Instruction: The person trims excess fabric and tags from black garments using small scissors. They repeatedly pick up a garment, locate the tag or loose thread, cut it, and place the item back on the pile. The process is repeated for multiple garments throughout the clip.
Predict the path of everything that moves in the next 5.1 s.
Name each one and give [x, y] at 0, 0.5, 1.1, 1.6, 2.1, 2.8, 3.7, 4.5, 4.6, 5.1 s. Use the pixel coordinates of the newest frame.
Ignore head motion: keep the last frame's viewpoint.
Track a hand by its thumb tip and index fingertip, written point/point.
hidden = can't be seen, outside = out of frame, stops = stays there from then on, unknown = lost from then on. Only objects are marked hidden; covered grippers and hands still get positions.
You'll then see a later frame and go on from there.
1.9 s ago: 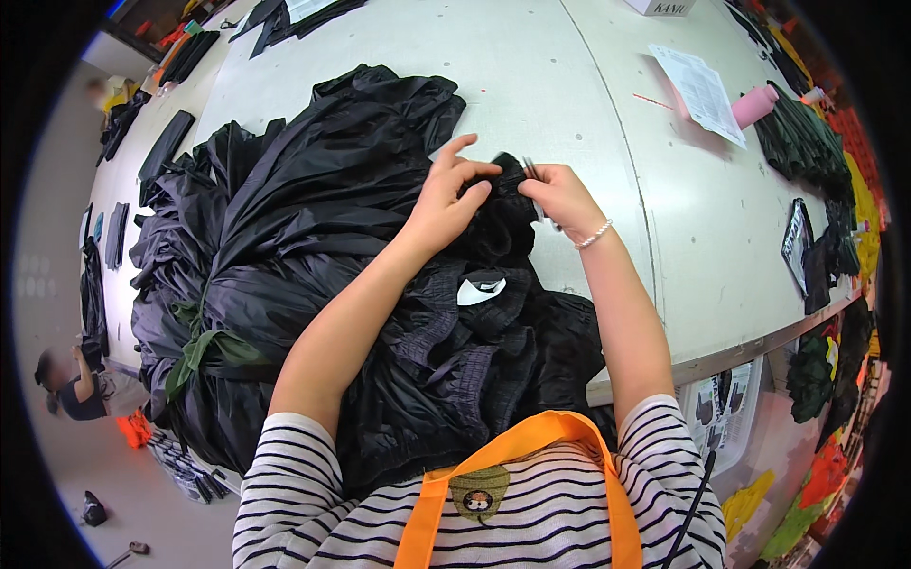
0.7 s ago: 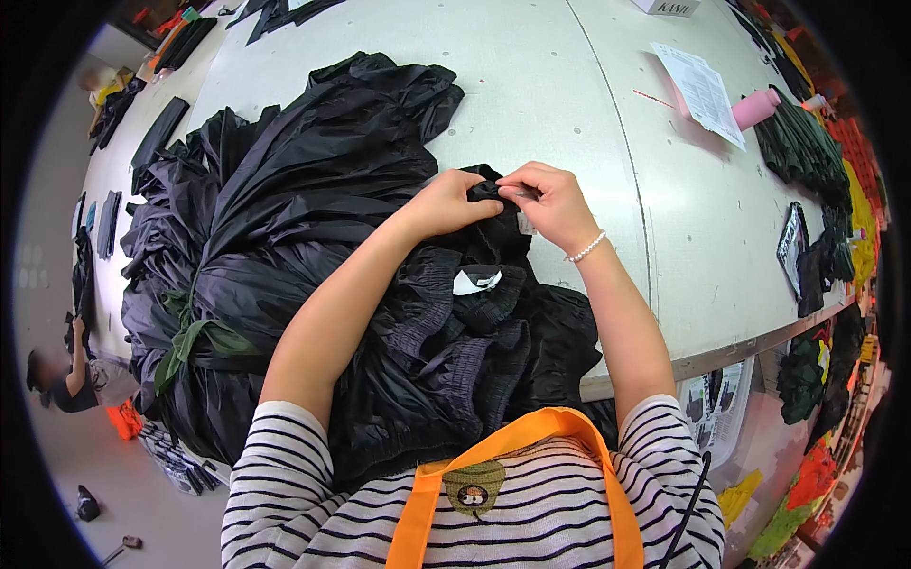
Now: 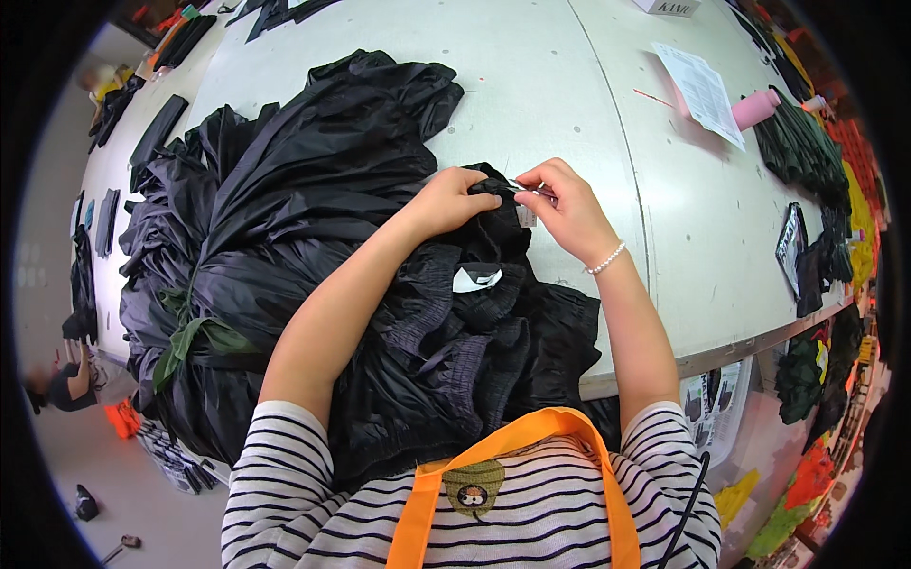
small thread snips: [534, 191] [523, 156] [520, 195] [417, 149] hidden hidden [442, 223] [424, 239] [420, 240] [448, 233]
black elastic-waist pants: [488, 228] [465, 258] [458, 261] [458, 254] [420, 407] stops
black elastic-waist pants: [342, 164] [342, 164] [342, 164] [316, 176] [347, 234] [335, 278] [306, 278] [332, 258] [336, 257] [325, 265]
left hand: [494, 203]/[489, 202] [498, 337]/[487, 319] [441, 248]/[439, 248] [448, 250]/[442, 250] [422, 275]/[424, 265] [326, 311]/[309, 252] [315, 257]/[338, 249] [391, 273]/[384, 250] [394, 275]/[382, 253] [390, 252]/[386, 234]
right hand: [523, 197]/[525, 187] [491, 168]/[496, 152] [493, 201]/[484, 202] [386, 155]/[403, 160] [451, 258]/[446, 232] [441, 266]/[424, 253] [404, 233]/[421, 230] [398, 258]/[394, 237] [396, 259]/[391, 239] [411, 227]/[410, 221]

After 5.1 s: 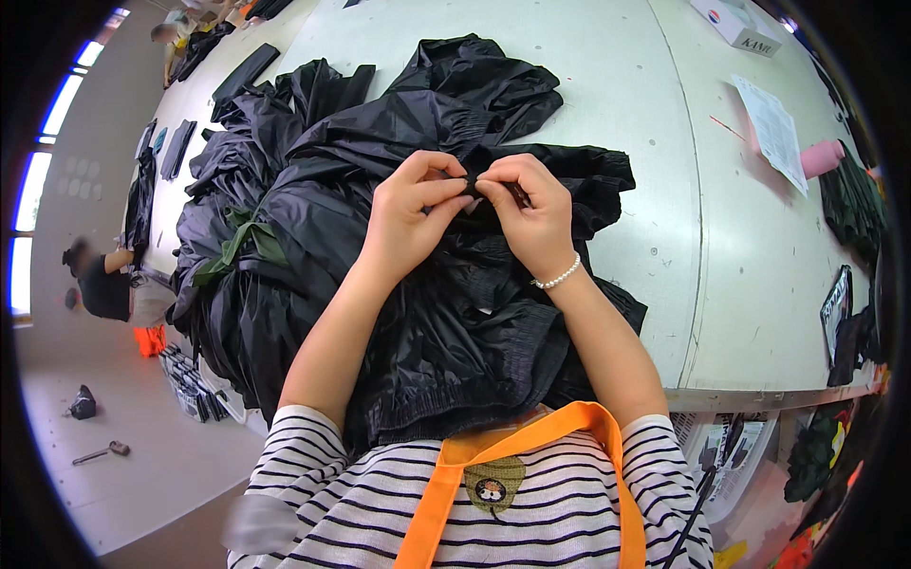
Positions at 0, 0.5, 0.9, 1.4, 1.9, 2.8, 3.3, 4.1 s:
small thread snips: [518, 195] [508, 180] [513, 180] [523, 181] [518, 192] [488, 184] [516, 184] [491, 181]
right hand: [485, 182]/[485, 177] [479, 166]/[481, 167] [472, 175]/[478, 166] [487, 175]/[492, 171] [504, 200]/[514, 181] [481, 192]/[484, 178] [481, 187]/[490, 177] [492, 190]/[499, 173]

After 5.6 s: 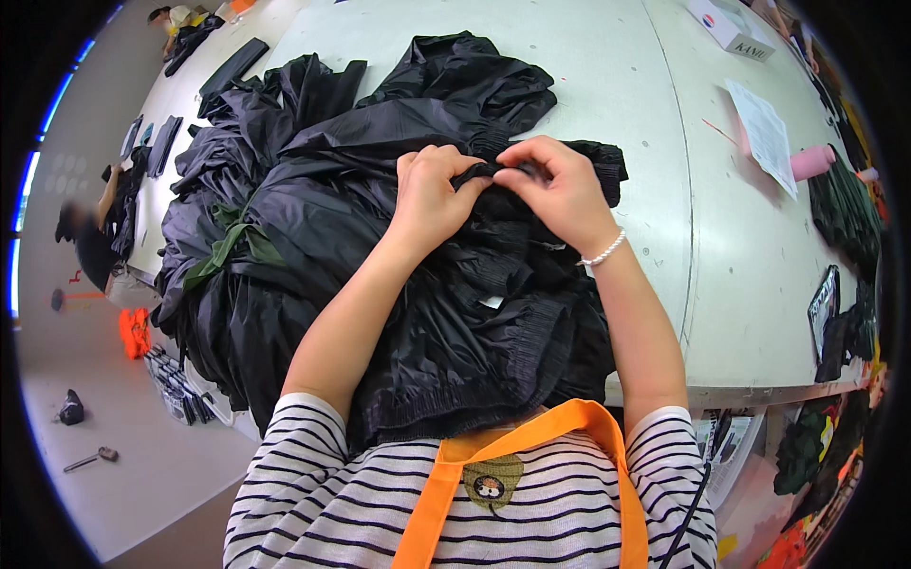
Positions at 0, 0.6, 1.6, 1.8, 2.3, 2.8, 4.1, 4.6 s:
small thread snips: [530, 171] [532, 177] [527, 176] [559, 170] [542, 162] [510, 161] hidden hidden
black elastic-waist pants: [424, 139] [430, 136] [429, 137] [426, 139] [430, 139] [431, 139] [421, 225] [413, 242]
left hand: [484, 183]/[480, 170] [486, 185]/[477, 175] [487, 184]/[478, 177] [480, 171]/[462, 181] [475, 168]/[450, 188] [467, 163]/[444, 189] [408, 307]/[412, 296] [290, 42]/[266, 48]
right hand: [510, 171]/[514, 165] [514, 171]/[519, 168] [516, 181]/[522, 165] [532, 163]/[531, 157] [514, 146]/[519, 150] [504, 166]/[507, 156] [468, 257]/[466, 205] [459, 276]/[467, 229]

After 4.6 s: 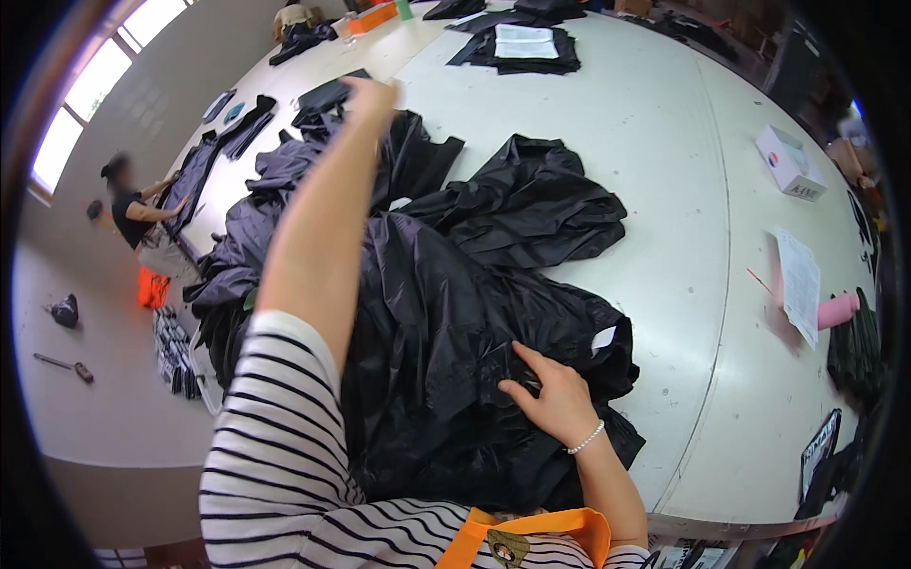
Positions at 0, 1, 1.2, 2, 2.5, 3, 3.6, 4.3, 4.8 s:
small thread snips: hidden [647, 198] [622, 207] hidden hidden hidden [633, 386] [636, 382] [692, 340]
black elastic-waist pants: [470, 341] [520, 367] [521, 366] [516, 379] [495, 383] [518, 385] stops
black elastic-waist pants: hidden [512, 278] [512, 278] [512, 278] [503, 289] [582, 293] [624, 327] [597, 335] [597, 334]
left hand: [404, 101]/[379, 96] [553, 363]/[562, 356] [554, 364]/[563, 357] [546, 364]/[549, 359] [526, 366]/[517, 359] [534, 366]/[531, 357] [608, 335]/[620, 297] [576, 323]/[598, 313] [593, 296]/[599, 297]
right hand: [504, 386]/[520, 345] [631, 196]/[635, 209] [607, 214]/[619, 216] [574, 170]/[588, 181] [489, 280]/[509, 277] [620, 327]/[624, 309] [609, 372]/[656, 328] [622, 363]/[622, 351] [673, 343]/[683, 312]

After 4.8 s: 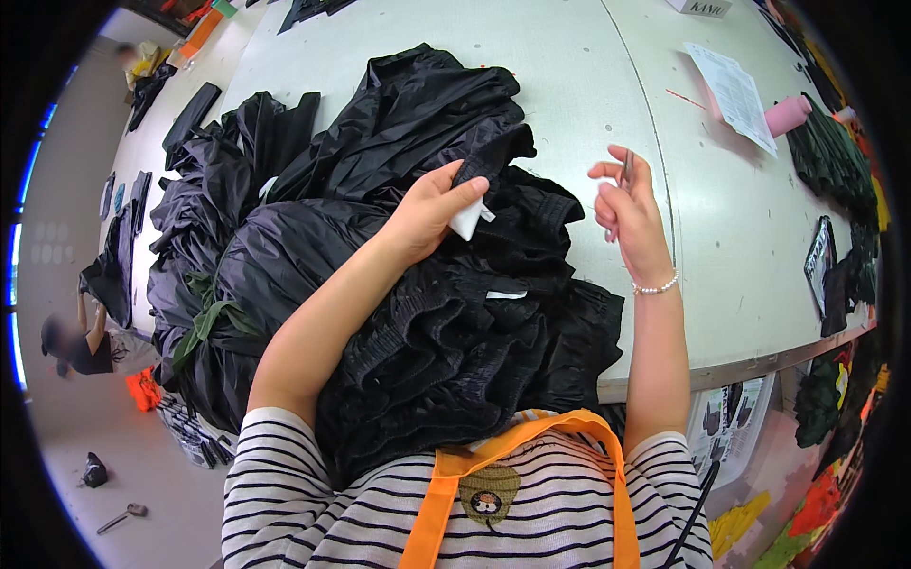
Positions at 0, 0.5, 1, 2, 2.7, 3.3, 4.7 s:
small thread snips: [623, 178] [543, 186] [528, 172] [522, 177] [509, 178] [526, 160] [551, 178]
black elastic-waist pants: [498, 213] [500, 225] [496, 231] [492, 221] [490, 225] [493, 219] [482, 204]
left hand: [476, 175]/[490, 172] [490, 209]/[484, 194] [492, 208]/[495, 195] [475, 182]/[484, 177] [483, 194]/[493, 183] [482, 194]/[491, 179] [462, 170]/[468, 145]
right hand: [599, 189]/[600, 151] [501, 203]/[496, 180] [487, 182]/[493, 178] [510, 183]/[518, 173] [496, 183]/[501, 172] [513, 165]/[517, 163] [507, 173]/[511, 167]

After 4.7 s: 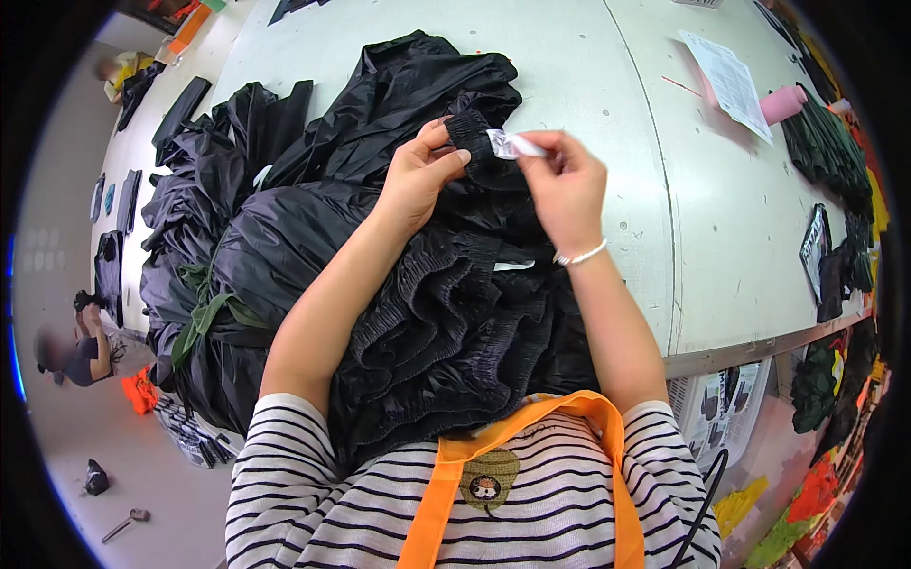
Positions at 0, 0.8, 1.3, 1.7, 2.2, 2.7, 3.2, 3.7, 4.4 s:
small thread snips: [555, 159] [549, 147] [506, 162] [510, 155] [530, 145] [595, 174] [578, 158] [557, 168] [570, 139]
black elastic-waist pants: [487, 185] [485, 192] [481, 192] [481, 191] [481, 178] [506, 204] [505, 199] [507, 203] [515, 199]
left hand: [464, 152]/[470, 127] [473, 157]/[474, 127] [463, 148]/[466, 125] [470, 156]/[472, 131] [457, 132]/[458, 109] [502, 196]/[499, 171] [506, 178]/[502, 171] [507, 184]/[501, 174] [503, 189]/[505, 176]
right hand: [511, 155]/[515, 148] [519, 141]/[518, 153] [506, 165]/[517, 169] [506, 157]/[513, 163] [518, 151]/[520, 135] [562, 166]/[554, 170] [537, 149]/[535, 132] [520, 172]/[523, 153] [541, 135]/[544, 142]

